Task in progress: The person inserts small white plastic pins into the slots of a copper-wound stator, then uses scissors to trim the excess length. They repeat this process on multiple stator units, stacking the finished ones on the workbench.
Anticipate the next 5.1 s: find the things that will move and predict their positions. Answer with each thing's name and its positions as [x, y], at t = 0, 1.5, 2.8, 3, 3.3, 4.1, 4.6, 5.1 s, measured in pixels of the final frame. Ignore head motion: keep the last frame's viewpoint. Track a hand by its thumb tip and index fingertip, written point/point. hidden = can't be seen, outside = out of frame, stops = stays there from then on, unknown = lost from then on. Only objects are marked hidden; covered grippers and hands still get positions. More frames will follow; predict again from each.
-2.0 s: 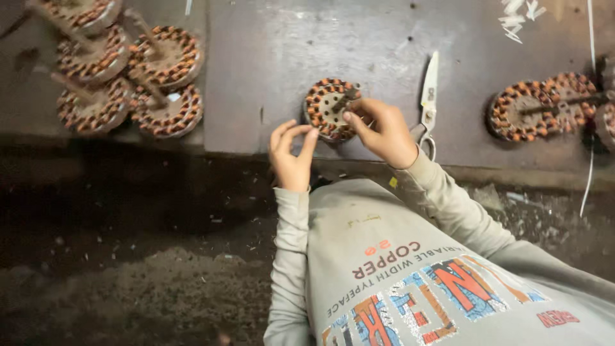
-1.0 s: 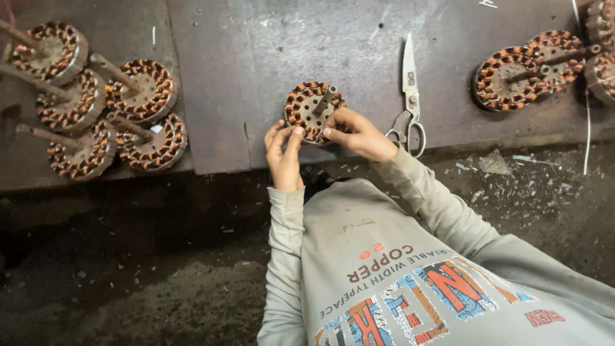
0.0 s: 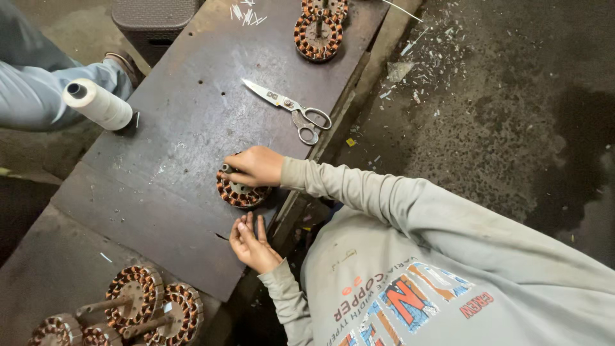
copper-wound stator with shaft: [242, 183] [265, 45] stops
copper-wound stator with white tag: [173, 315] [173, 315] [177, 338] [181, 339] [184, 341] [242, 261] [267, 186] [256, 194]
left hand: [241, 228]/[240, 222] outside/[223, 342] [187, 344]/[189, 344] [185, 345]/[187, 343] outside/[189, 344] [255, 273]/[240, 268] [294, 198]/[294, 198] [266, 205]/[244, 207]
right hand: [227, 180]/[231, 169] [276, 49]/[270, 18] [247, 253]/[239, 244] [249, 253]/[242, 244] [256, 255]/[247, 246] [256, 246]/[244, 231] [261, 167]/[244, 154] [269, 171]/[248, 155]

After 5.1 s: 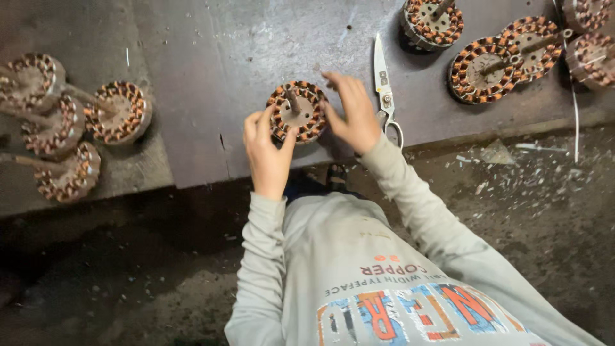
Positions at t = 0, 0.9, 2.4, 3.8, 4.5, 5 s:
copper-wound stator with white tag: [297, 112] [282, 68] [396, 67] [314, 77] [327, 69] [343, 70]
left hand: [295, 130]/[276, 112] [296, 104]/[284, 72] [292, 74]/[305, 70] [310, 112]/[304, 85] [333, 89]/[326, 84] [346, 70]/[345, 54]
right hand: [325, 106]/[326, 74] [299, 88]/[292, 71] [400, 61]/[350, 47] [313, 75]/[324, 47] [347, 73]/[348, 53] [353, 64]/[350, 52]

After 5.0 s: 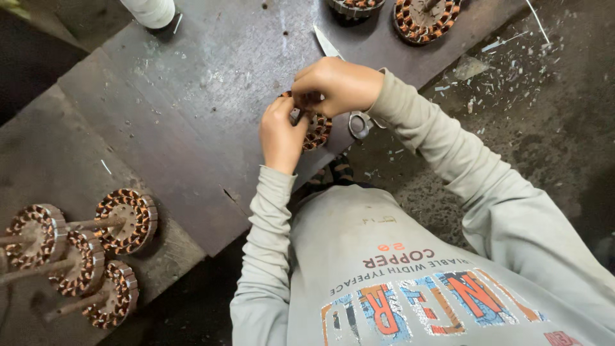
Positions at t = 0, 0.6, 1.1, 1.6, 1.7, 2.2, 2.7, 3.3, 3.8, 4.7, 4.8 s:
copper-wound stator with white tag: [305, 121] [304, 118] [307, 122] [311, 127] [312, 125] [305, 141] [307, 137] [301, 134] [308, 137] [314, 133] [314, 135]
left hand: [307, 113]/[299, 100] [303, 113]/[294, 105] [310, 128]/[303, 121] [317, 116]/[311, 104] [314, 113]/[306, 109] [288, 124]/[270, 115] [291, 126]/[286, 118] [261, 117]/[258, 110] [313, 143]/[288, 124] [320, 123]/[310, 109] [318, 120]/[306, 110]
right hand: [311, 109]/[303, 101] [303, 119]/[299, 98] [325, 127]/[311, 119] [336, 119]/[328, 88] [330, 125]/[322, 97] [293, 133]/[291, 114] [301, 122]/[292, 111] [313, 124]/[303, 104] [313, 120]/[305, 103] [318, 128]/[312, 102] [319, 127]/[312, 99]

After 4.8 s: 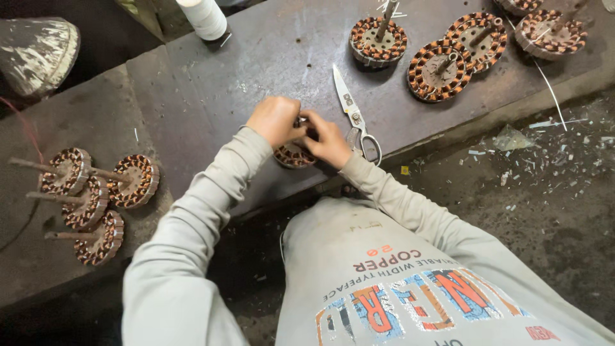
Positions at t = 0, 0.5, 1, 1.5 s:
left hand: [300, 129]/[292, 118] [284, 120]/[276, 125] [293, 146]/[286, 143] [291, 160]/[286, 149]
right hand: [302, 136]/[299, 111] [294, 144]/[290, 114] [314, 141]/[309, 124] [338, 139]/[339, 134]

